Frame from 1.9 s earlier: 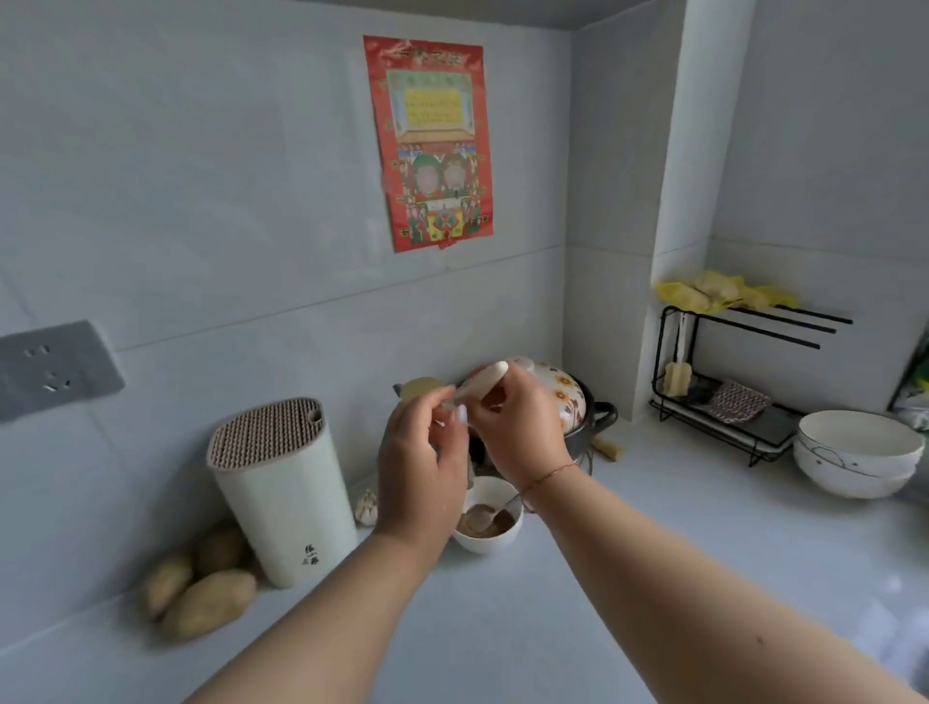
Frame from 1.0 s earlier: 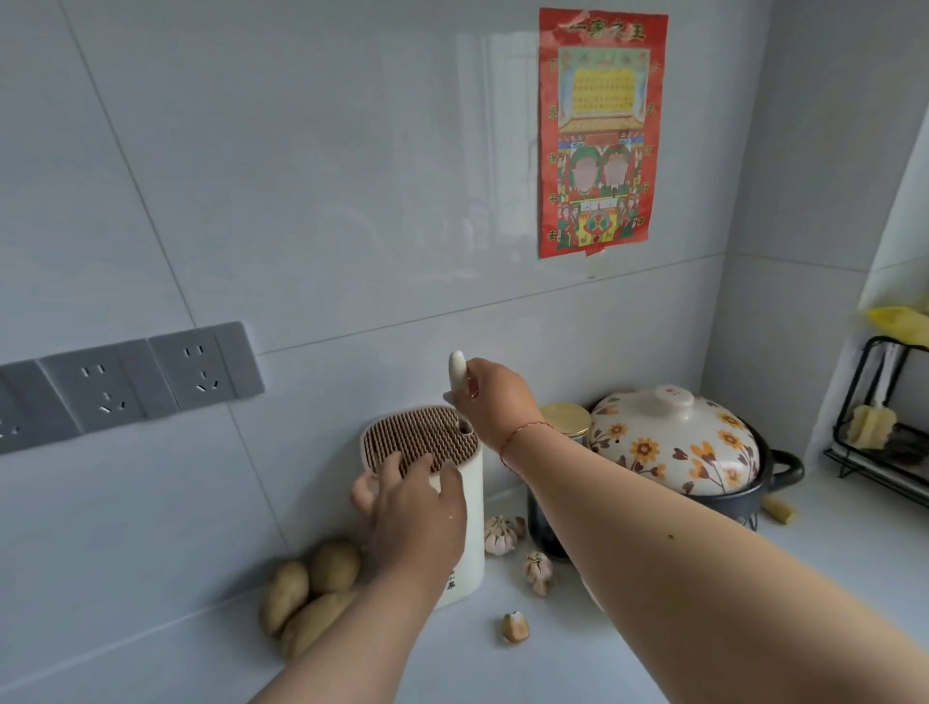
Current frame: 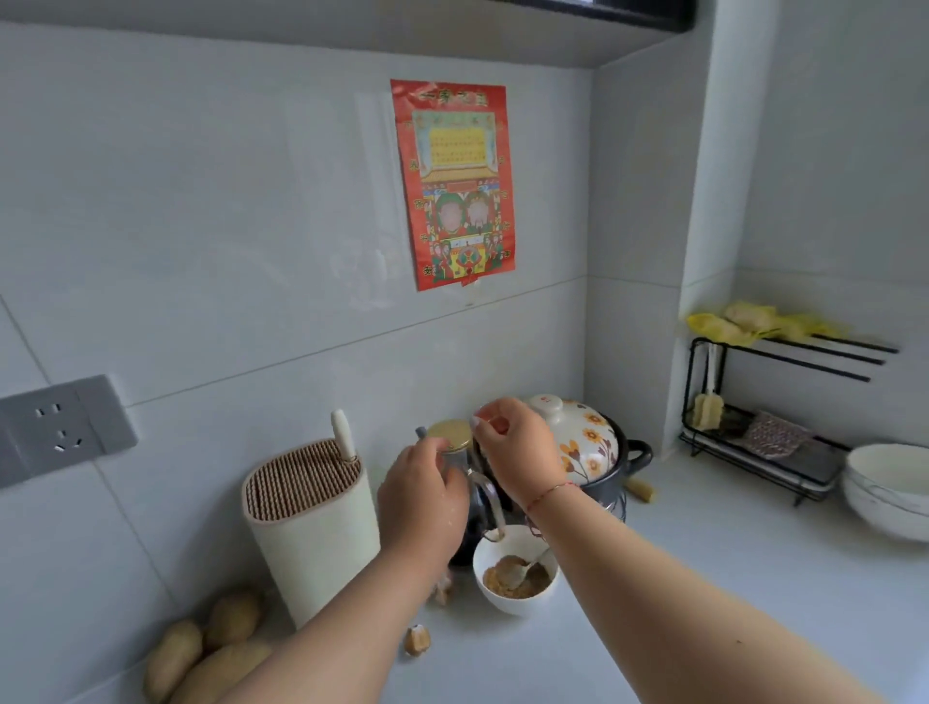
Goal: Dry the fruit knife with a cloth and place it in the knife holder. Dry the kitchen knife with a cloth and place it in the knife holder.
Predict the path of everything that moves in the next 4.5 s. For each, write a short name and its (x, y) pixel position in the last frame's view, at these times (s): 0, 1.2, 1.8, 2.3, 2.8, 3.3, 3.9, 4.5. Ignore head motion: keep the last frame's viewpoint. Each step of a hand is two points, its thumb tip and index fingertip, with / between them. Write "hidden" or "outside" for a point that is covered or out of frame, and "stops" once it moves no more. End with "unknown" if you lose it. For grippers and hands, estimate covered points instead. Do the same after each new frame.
left hand: (448, 458)/(445, 436) outside outside outside outside outside unknown
right hand: (473, 414)/(476, 419) outside unknown

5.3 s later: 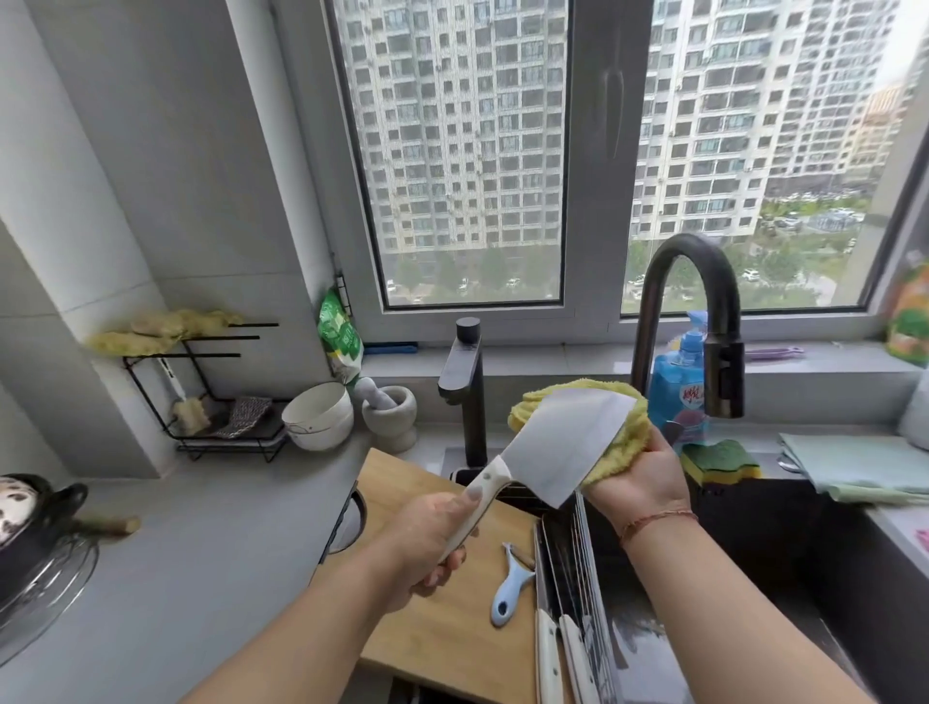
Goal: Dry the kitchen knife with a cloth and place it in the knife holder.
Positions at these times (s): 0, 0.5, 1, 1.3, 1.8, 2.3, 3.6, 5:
white-handled steel cleaver: (517, 464) (541, 437) (526, 409) (525, 405) (529, 389) (530, 402) (109, 453) outside
yellow cloth: (602, 428) (517, 466) (521, 456) (524, 448) (515, 424) (539, 481) outside hidden
left hand: (479, 478)/(474, 531) (505, 440)/(530, 511) (472, 437)/(494, 470) (477, 433)/(515, 485) (505, 434)/(512, 466) (530, 466)/(502, 489) outside/(59, 615) outside
right hand: (626, 400)/(577, 388) (520, 442)/(502, 449) (519, 446)/(500, 438) (543, 399)/(513, 418) (544, 391)/(517, 396) (549, 419)/(520, 434) (150, 473)/(109, 437) unknown

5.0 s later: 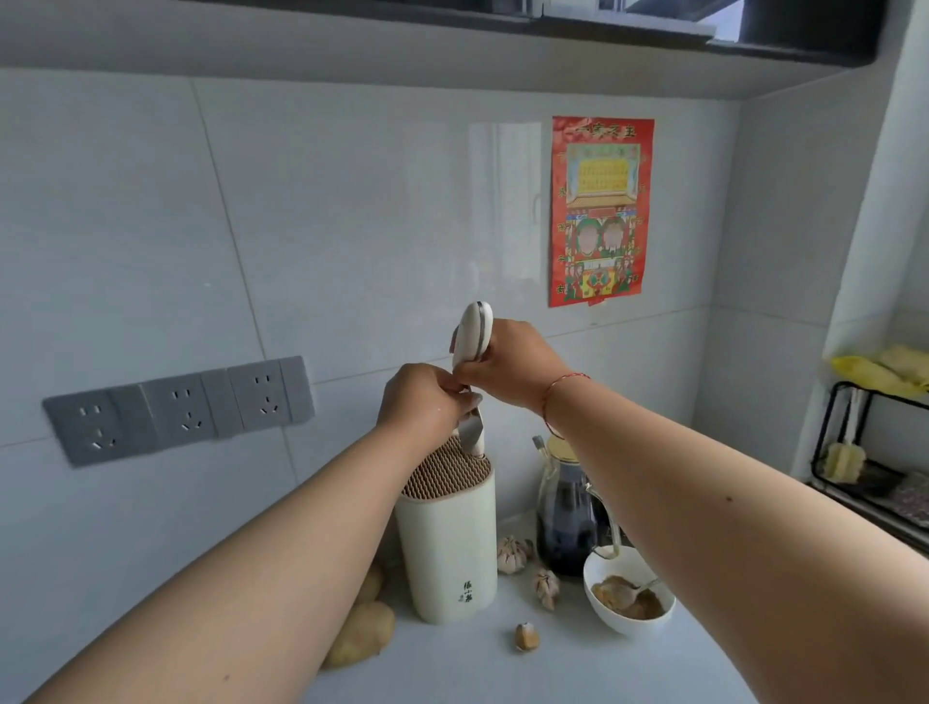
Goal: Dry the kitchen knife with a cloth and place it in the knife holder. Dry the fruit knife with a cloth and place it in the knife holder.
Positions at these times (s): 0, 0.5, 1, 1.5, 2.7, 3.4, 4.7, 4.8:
white-handled steel cleaver: (472, 380) (475, 394) (470, 403) (472, 411) (464, 412) (470, 404) hidden hidden
left hand: (479, 394)/(474, 399) (478, 408)/(475, 412) (440, 405)/(442, 387) (439, 427)/(440, 411) (456, 407)/(448, 349) (469, 409)/(464, 381) outside outside
right hand: (454, 371)/(456, 353) (459, 386)/(466, 373) (453, 401)/(467, 384) (451, 410)/(471, 384) (516, 436)/(520, 420) (492, 426)/(487, 457) outside outside

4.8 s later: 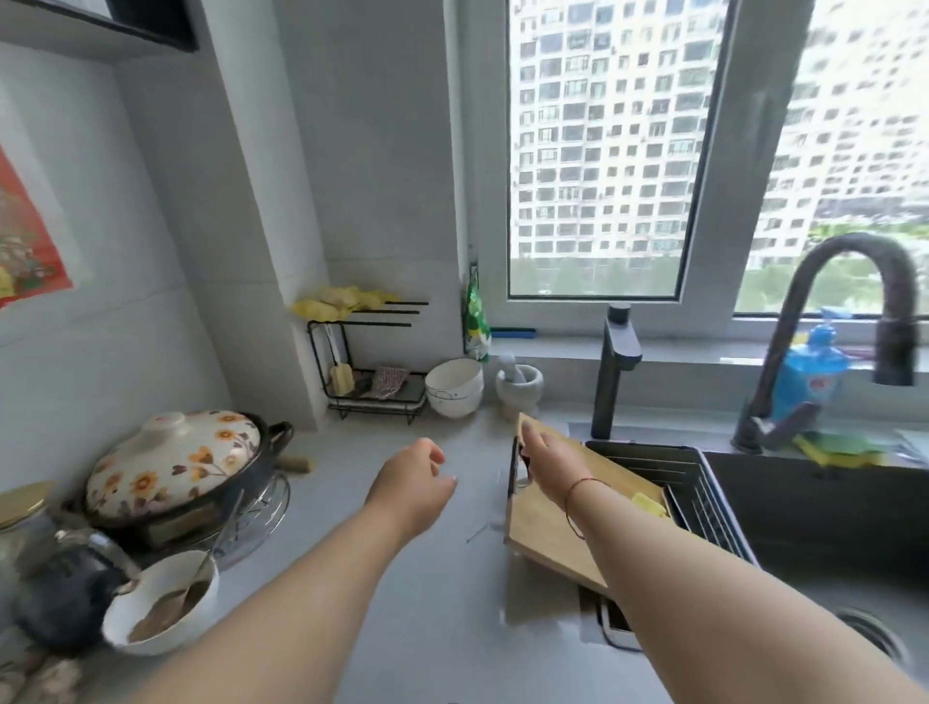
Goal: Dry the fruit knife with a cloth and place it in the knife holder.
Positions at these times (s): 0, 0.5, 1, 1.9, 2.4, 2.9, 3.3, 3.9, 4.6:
white-handled knife with tapered blade: hidden hidden (717, 582) (717, 582) (722, 584) (720, 561) (661, 487) (661, 476) (687, 458)
yellow cloth: (649, 507) (650, 536) (701, 461) (737, 472) (752, 476) (754, 472) (716, 451) (703, 449) (729, 449)
left hand: (451, 472)/(440, 461) (614, 486)/(600, 483) (643, 516)/(651, 511) (702, 509)/(709, 566) (709, 513)/(721, 567) (742, 550)/(748, 562) (664, 465)/(691, 495) (660, 449)/(686, 486) (703, 429)/(695, 470)
right hand: (535, 429)/(528, 440) (648, 560)/(647, 531) (700, 458)/(705, 464) (734, 469)/(734, 475) (750, 473)/(749, 479) (755, 471)/(748, 476) (702, 454)/(690, 443) (692, 424)/(674, 420) (740, 418)/(693, 416)

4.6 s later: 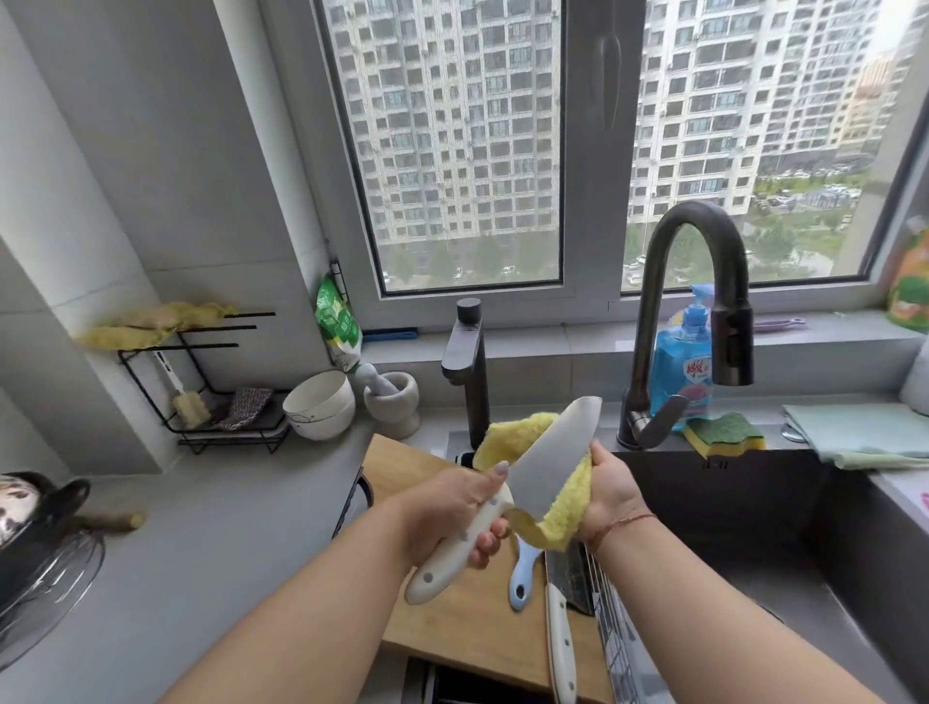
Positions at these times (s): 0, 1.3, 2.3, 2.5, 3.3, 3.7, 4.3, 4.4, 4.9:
white-handled knife with tapered blade: (511, 491) (540, 478) (541, 440) (552, 450) (446, 490) (388, 501) (131, 482) outside hidden
yellow cloth: (544, 482) (571, 459) (544, 475) (575, 465) (517, 569) (520, 535) stops
left hand: (514, 460)/(509, 511) (531, 455)/(540, 516) (504, 430)/(521, 485) (504, 433)/(518, 500) (435, 530)/(406, 524) (377, 511)/(372, 545) (93, 521)/(64, 437) outside unknown
right hand: (581, 431)/(531, 433) (600, 386)/(545, 416) (532, 417)/(530, 439) (574, 404)/(571, 420) (498, 501)/(517, 515) (378, 536)/(380, 491) (167, 487)/(168, 459) (26, 517)/(31, 502) unknown

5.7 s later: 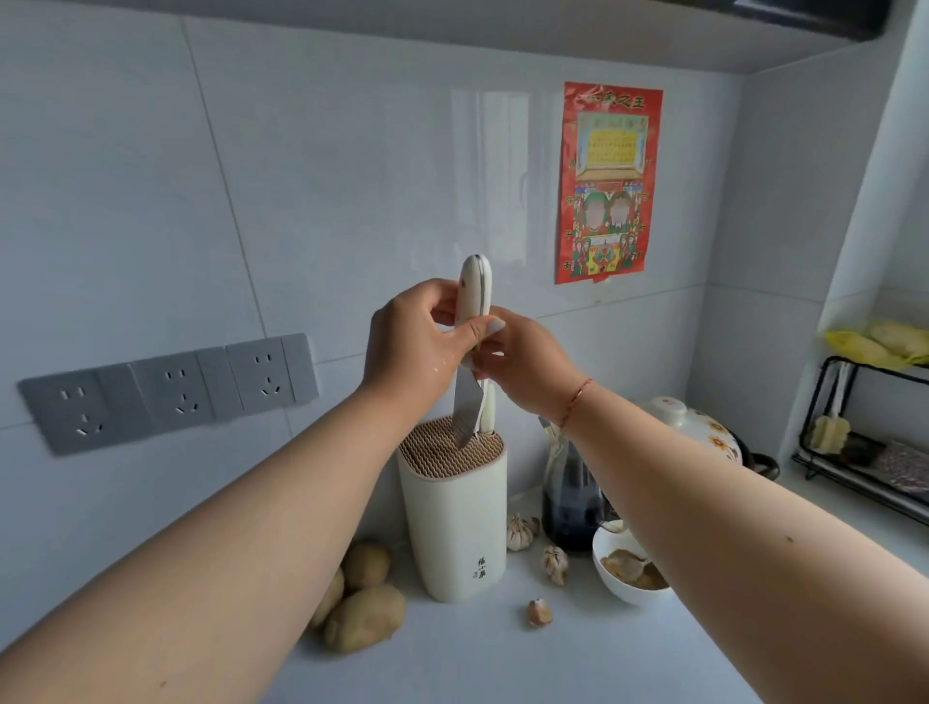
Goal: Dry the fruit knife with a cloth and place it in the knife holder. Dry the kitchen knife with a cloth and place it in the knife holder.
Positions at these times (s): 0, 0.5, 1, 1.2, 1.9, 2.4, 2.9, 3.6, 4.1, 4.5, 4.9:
white-handled knife with tapered blade: (470, 356) (467, 406) (453, 405) (449, 407) (466, 414) hidden hidden hidden hidden hidden hidden
left hand: (499, 317)/(475, 299) (482, 387)/(468, 355) (463, 405)/(450, 376) (461, 412)/(443, 380) (689, 498)/(670, 495) outside outside outside outside outside outside
right hand: (469, 355)/(466, 344) (477, 411)/(471, 407) (512, 453)/(482, 430) (508, 453)/(481, 439) (705, 443)/(691, 436) outside outside outside unknown

